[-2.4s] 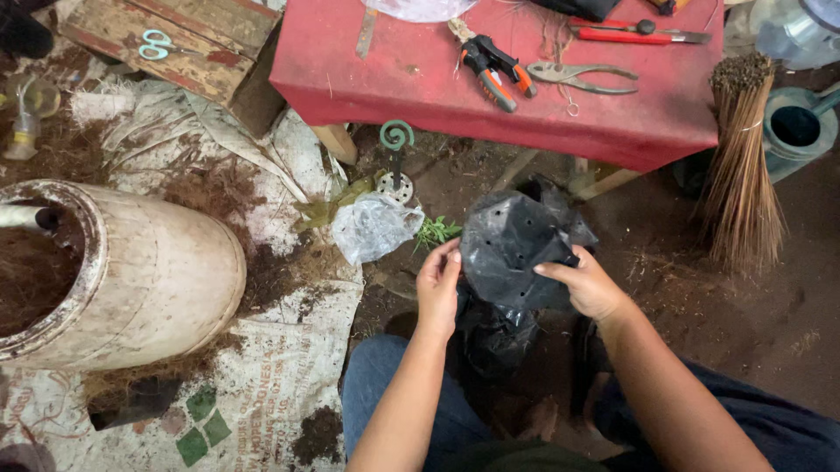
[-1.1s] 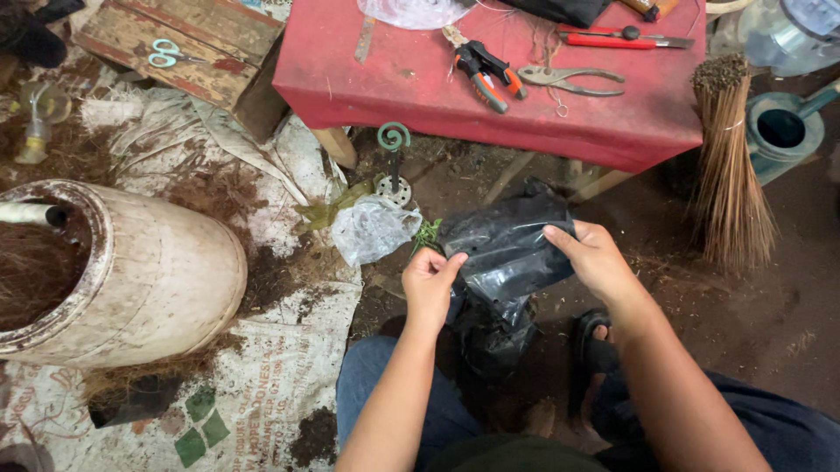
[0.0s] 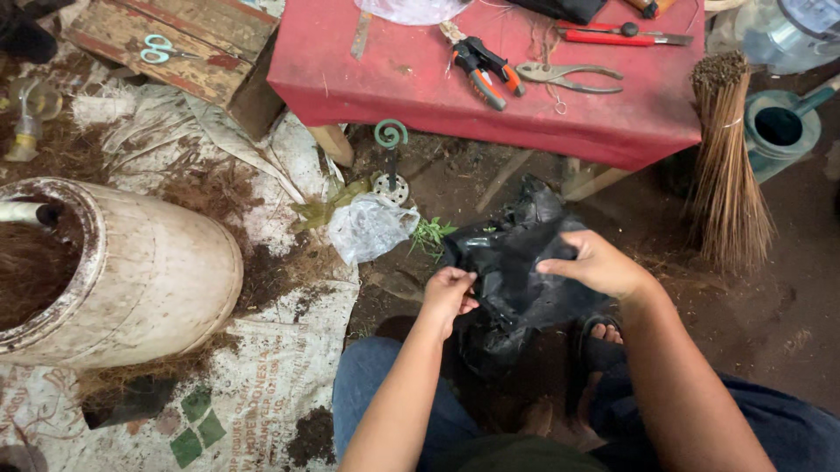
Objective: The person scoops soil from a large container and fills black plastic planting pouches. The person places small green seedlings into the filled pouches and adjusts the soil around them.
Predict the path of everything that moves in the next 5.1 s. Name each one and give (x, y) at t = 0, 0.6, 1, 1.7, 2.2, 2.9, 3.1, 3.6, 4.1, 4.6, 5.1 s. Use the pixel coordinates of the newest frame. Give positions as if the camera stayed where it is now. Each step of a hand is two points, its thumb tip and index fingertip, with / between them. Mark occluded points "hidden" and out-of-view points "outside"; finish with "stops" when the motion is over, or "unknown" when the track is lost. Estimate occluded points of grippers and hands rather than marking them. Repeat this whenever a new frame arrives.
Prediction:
black perforated plastic planting pouch: (525, 273) (519, 229) (502, 229) (490, 246) (484, 239) (498, 201) (504, 225) (498, 236) (502, 244) (487, 236) (477, 250)
left hand: (474, 276)/(469, 281) (453, 269)/(448, 269) (425, 264)/(420, 250) (408, 261)/(410, 249) (401, 262)/(402, 252) (439, 265)/(434, 250) (491, 279)/(478, 261) (455, 251)/(446, 241) (462, 231)/(444, 231) (406, 237)/(408, 236) (395, 248)/(399, 263)
right hand: (544, 270)/(538, 263) (585, 214)/(577, 224) (577, 225)/(580, 195) (538, 263)/(534, 188) (534, 270)/(534, 239) (504, 254)/(542, 194) (501, 275)/(489, 240) (520, 244)/(519, 231) (533, 250)/(537, 204) (555, 211)/(557, 200) (567, 212)/(565, 206)

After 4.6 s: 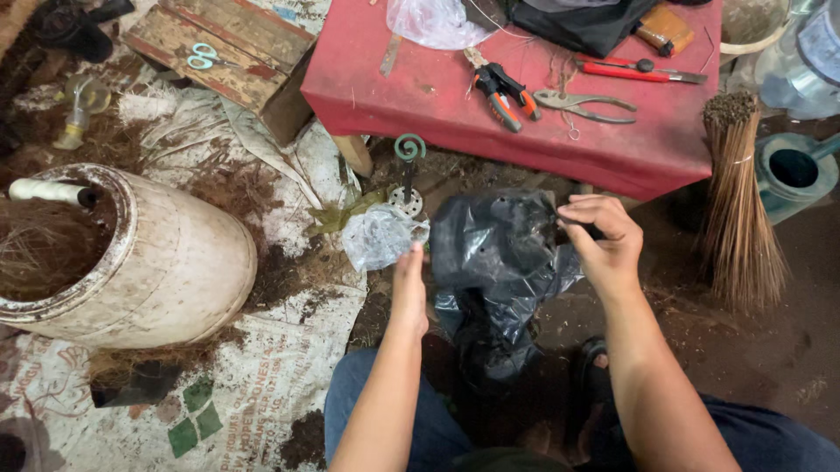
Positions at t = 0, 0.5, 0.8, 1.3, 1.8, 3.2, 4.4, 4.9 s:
black perforated plastic planting pouch: (496, 241) (486, 256) (486, 249) (517, 252) (473, 266) (421, 262) (365, 274) (365, 274)
black glossy plastic planting pouch: hidden hidden hidden hidden hidden (486, 235) (486, 235) (502, 245)
left hand: (419, 241)/(421, 240) (408, 252)/(410, 266) (422, 242)/(402, 234) (518, 249)/(505, 240) (456, 244)/(447, 244) (430, 278)/(428, 274) (471, 303)/(470, 293) (423, 267)/(424, 259)
right hand: (564, 223)/(566, 212) (576, 226)/(574, 220) (569, 226)/(568, 223) (542, 230)/(541, 225) (527, 241)/(535, 225) (472, 279)/(470, 274) (520, 263)/(541, 247) (549, 248)/(540, 247)

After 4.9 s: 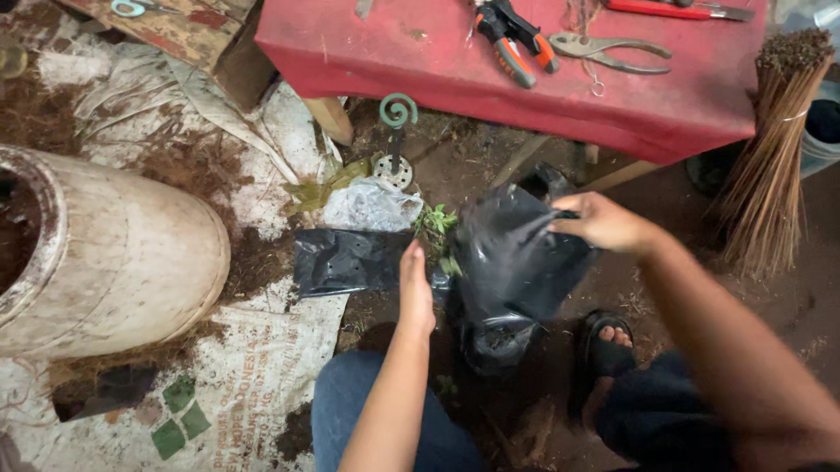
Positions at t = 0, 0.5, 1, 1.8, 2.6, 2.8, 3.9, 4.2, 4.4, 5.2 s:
black glossy plastic planting pouch: (518, 256) (581, 281) (530, 229) (551, 254) (531, 246) (538, 247) (517, 226) (518, 233) (515, 239) (536, 265)
left hand: (417, 253)/(418, 243) (515, 296)/(502, 259) (481, 269)/(462, 240) (461, 265)/(438, 273) (415, 237)/(423, 233) (473, 259)/(453, 239) (441, 269)/(439, 261) (430, 266)/(422, 255) (430, 269)/(416, 238) (424, 265)/(424, 261)
right hand: (556, 232)/(546, 229) (573, 210)/(563, 191) (565, 205)/(580, 184) (590, 178)/(576, 179) (570, 211)/(550, 199) (546, 217)/(533, 203) (563, 202)/(577, 209) (561, 222)/(562, 154) (554, 222)/(547, 199) (581, 226)/(591, 219)

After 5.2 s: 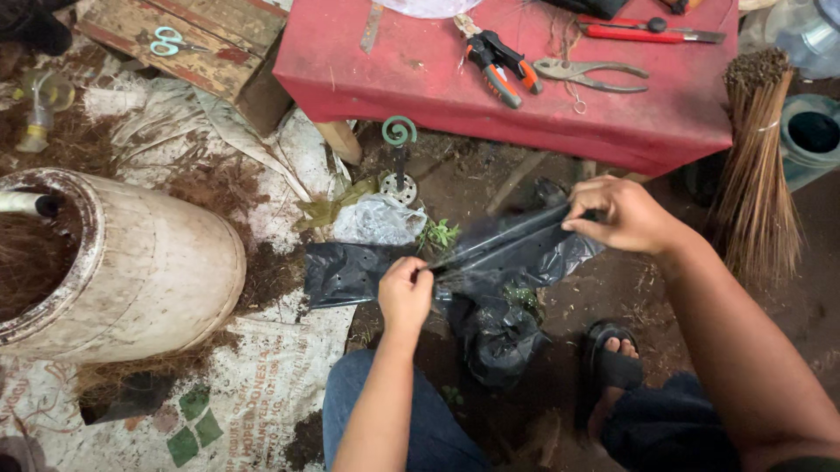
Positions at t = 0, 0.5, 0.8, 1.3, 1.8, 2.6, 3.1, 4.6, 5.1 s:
black glossy plastic planting pouch: (505, 249) (549, 259) (484, 211) (483, 239) (514, 236) (525, 214) (515, 227) (368, 267) (341, 278)
left hand: (424, 273)/(424, 269) (474, 290)/(469, 268) (430, 267)/(438, 260) (434, 272)/(436, 267) (485, 292)/(472, 274) (473, 271)/(459, 269) (454, 289)/(438, 289) (359, 286)/(357, 286) (345, 314)/(349, 313)
right hand: (566, 232)/(575, 226) (560, 180)/(568, 181) (556, 204)/(537, 192) (543, 222)/(553, 212) (527, 219)/(532, 212) (573, 223)/(557, 166) (577, 242)/(583, 233) (494, 252)/(495, 217) (492, 312)/(494, 288)

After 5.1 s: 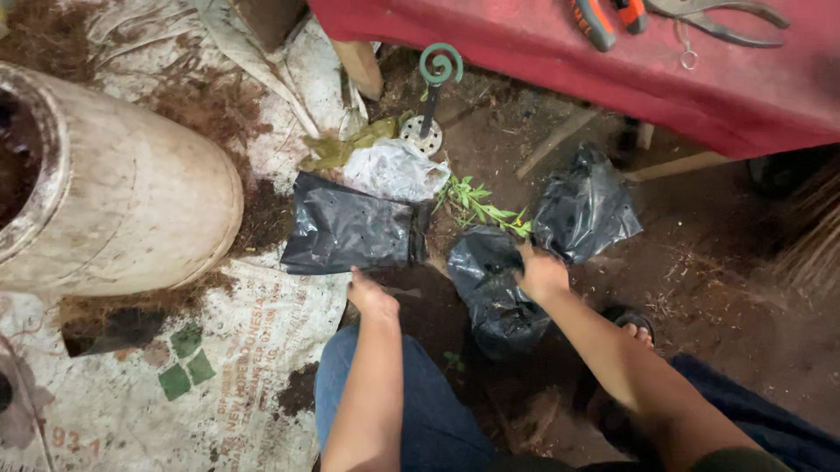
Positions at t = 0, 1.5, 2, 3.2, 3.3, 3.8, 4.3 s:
small black pouch with folded rim: (488, 265) (502, 242) (474, 239) (481, 249) (484, 250) (500, 259) (524, 291)
left hand: (354, 263)/(358, 262) (436, 238)/(479, 221) (434, 239)/(462, 216) (451, 228)/(480, 210) (449, 231)/(478, 216) (473, 233)/(498, 214) (489, 246)/(517, 246)
right hand: (514, 278)/(519, 252) (518, 228)/(527, 196) (498, 251)/(517, 228) (512, 249)/(522, 202) (519, 235)/(526, 197) (521, 248)/(504, 189) (504, 251)/(506, 241)

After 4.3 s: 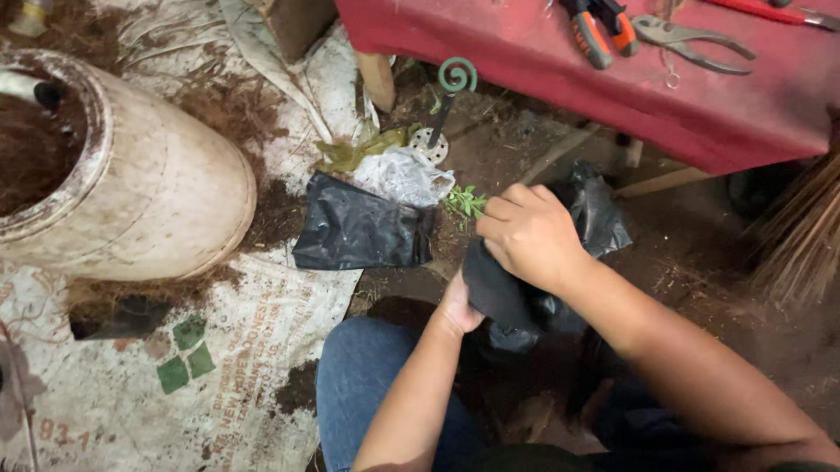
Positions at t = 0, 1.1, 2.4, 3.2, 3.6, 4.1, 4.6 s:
small black pouch with folded rim: (505, 288) (522, 260) (485, 187) stops
crumpled black plastic planting pouch: (595, 214) (595, 214) (574, 222) (579, 240) (516, 196) (542, 233) (546, 233)
left hand: (477, 252)/(502, 252) (480, 237)/(503, 231) (462, 258)/(460, 250) (468, 245)/(468, 236) (445, 250)/(441, 239) (480, 275)/(470, 250) (479, 248)/(477, 248)
right hand: (487, 248)/(488, 239) (543, 217)/(508, 228) (588, 197)/(587, 198) (590, 193)/(570, 191) (562, 206)/(576, 184) (554, 219)/(548, 205) (558, 208)/(552, 193)

